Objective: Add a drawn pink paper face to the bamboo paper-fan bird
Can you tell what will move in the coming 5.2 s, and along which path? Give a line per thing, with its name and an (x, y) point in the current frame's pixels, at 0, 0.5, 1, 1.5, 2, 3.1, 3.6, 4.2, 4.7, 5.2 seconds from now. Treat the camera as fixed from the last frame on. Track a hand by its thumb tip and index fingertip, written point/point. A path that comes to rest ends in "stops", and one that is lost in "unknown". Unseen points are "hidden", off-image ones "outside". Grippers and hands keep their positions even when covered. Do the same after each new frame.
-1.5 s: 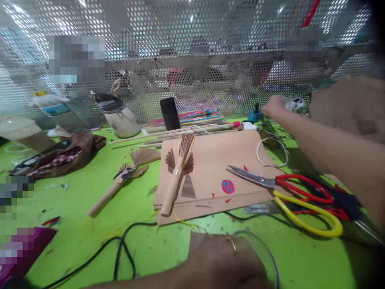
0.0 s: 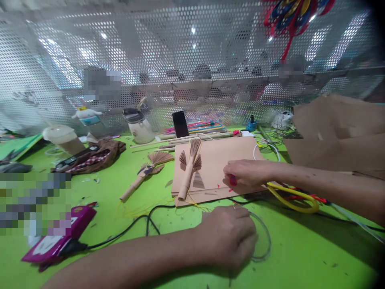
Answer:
pink paper face with blue markings: (232, 181) (232, 176) (224, 171) (224, 171) (224, 170) (239, 159) (237, 162) (238, 164) (226, 172) (226, 173)
brown paper-fan bird with pleated wings: (189, 167) (189, 167) (189, 167) (189, 167) (189, 167) (188, 171) (186, 170) (200, 153) (217, 162) (221, 164)
left hand: (252, 239)/(249, 244) (223, 182)/(225, 181) (221, 179)/(223, 183) (223, 175)/(224, 178) (224, 175)/(225, 180) (198, 148)/(198, 152) (187, 173)/(184, 172) (212, 163)/(202, 166) (228, 182)/(230, 182) (234, 180)/(236, 184)
right hand: (234, 181)/(233, 182) (230, 184)/(217, 174) (226, 184)/(211, 169) (232, 173)/(232, 176) (233, 169)/(234, 173) (247, 159)/(246, 166) (249, 161)/(246, 167) (254, 165)/(251, 173) (243, 172)/(238, 177) (243, 174)/(239, 180)

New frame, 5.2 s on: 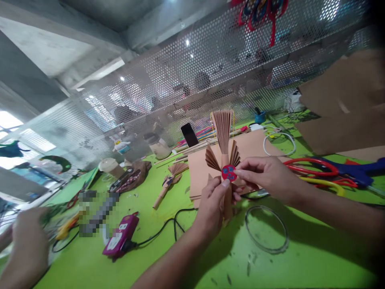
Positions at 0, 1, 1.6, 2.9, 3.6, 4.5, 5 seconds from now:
left hand: (230, 180)/(237, 182) (233, 179)/(243, 184) (235, 181)/(242, 184) (233, 179)/(237, 188) (236, 180)/(238, 190) (233, 188)/(235, 187) (223, 179)/(234, 186)
right hand: (234, 173)/(236, 178) (235, 173)/(240, 180) (236, 173)/(240, 180) (235, 177)/(240, 181) (234, 176)/(241, 183) (233, 181)/(247, 190) (235, 178)/(245, 187)

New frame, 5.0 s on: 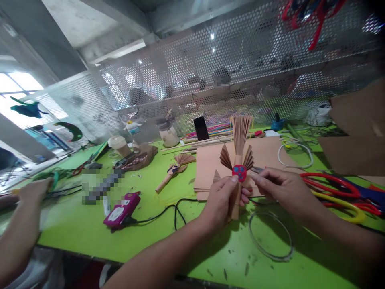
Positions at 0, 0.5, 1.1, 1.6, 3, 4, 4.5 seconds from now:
pink paper face with blue markings: (239, 173) (231, 164) (232, 165) (230, 166) (241, 169) (239, 168) (245, 172)
brown paper-fan bird with pleated wings: (239, 165) (229, 158) (230, 159) (228, 160) (240, 162) (238, 162) (244, 164)
left hand: (237, 175)/(246, 185) (241, 180)/(239, 172) (244, 181)/(244, 178) (244, 181)/(244, 181) (250, 186)/(250, 187) (251, 184)/(248, 188) (254, 188)/(250, 191)
right hand: (251, 177)/(258, 188) (243, 195)/(246, 204) (239, 214)/(231, 213) unknown

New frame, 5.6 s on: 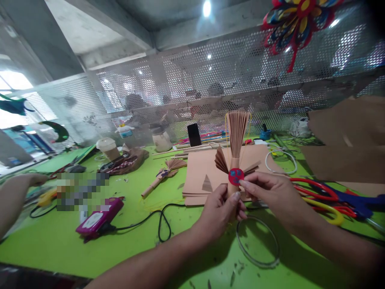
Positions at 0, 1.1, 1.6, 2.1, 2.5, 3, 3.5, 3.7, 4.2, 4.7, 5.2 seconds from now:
pink paper face with blue markings: (236, 177) (234, 178) (229, 177) (228, 179) (227, 178) (216, 167) (221, 167) (220, 168) (221, 168) (226, 162) (224, 168)
brown paper-fan bird with pleated wings: (235, 169) (235, 169) (229, 169) (229, 170) (228, 169) (215, 162) (218, 162) (217, 163) (218, 164) (224, 156) (221, 161)
left hand: (245, 192)/(242, 194) (229, 183)/(241, 198) (223, 178)/(238, 198) (220, 177)/(232, 198) (218, 176)/(233, 199) (228, 182)/(228, 180) (230, 184)/(233, 186) (211, 169)/(215, 166) (208, 165)/(204, 168) (211, 165)/(209, 163) (211, 166)/(213, 168)
right hand: (239, 183)/(239, 190) (237, 181)/(249, 204) (238, 181)/(244, 207) (233, 191)/(240, 215) (234, 190)/(239, 213) (228, 203)/(224, 203) (226, 208)/(227, 218) (225, 206)/(229, 217) (225, 207)/(231, 222) (227, 203)/(228, 213) (224, 207)/(227, 219)

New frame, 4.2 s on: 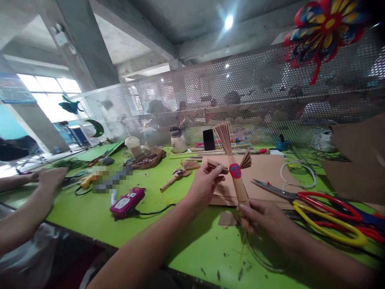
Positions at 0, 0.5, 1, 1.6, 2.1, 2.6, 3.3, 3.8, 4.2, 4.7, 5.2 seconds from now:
pink paper face with blue markings: (235, 171) (240, 166) (238, 171) (243, 171) (243, 172) (247, 171) hidden hidden hidden hidden (256, 183)
brown paper-fan bird with pleated wings: (233, 166) (239, 161) (237, 164) (242, 165) (243, 167) (247, 166) (245, 172) (246, 174) (248, 176) (250, 180) (255, 180)
left hand: (224, 166)/(221, 168) (228, 167)/(225, 165) (227, 168)/(228, 170) (237, 178)/(235, 174) (239, 181)/(236, 180) (247, 186)/(250, 194) (252, 190)/(242, 191) (255, 192)/(241, 193) (258, 195)/(246, 196) (247, 189)/(251, 197) (248, 187)/(256, 201)
right hand: (238, 205)/(242, 222) (240, 202)/(239, 212) (236, 206)/(238, 218) (237, 206)/(236, 216) (235, 208)/(235, 218) (236, 211)/(234, 222) (265, 183)/(263, 178) (260, 186)/(260, 183) (262, 191)/(259, 189) (255, 201)/(249, 202) (257, 202)/(249, 197)

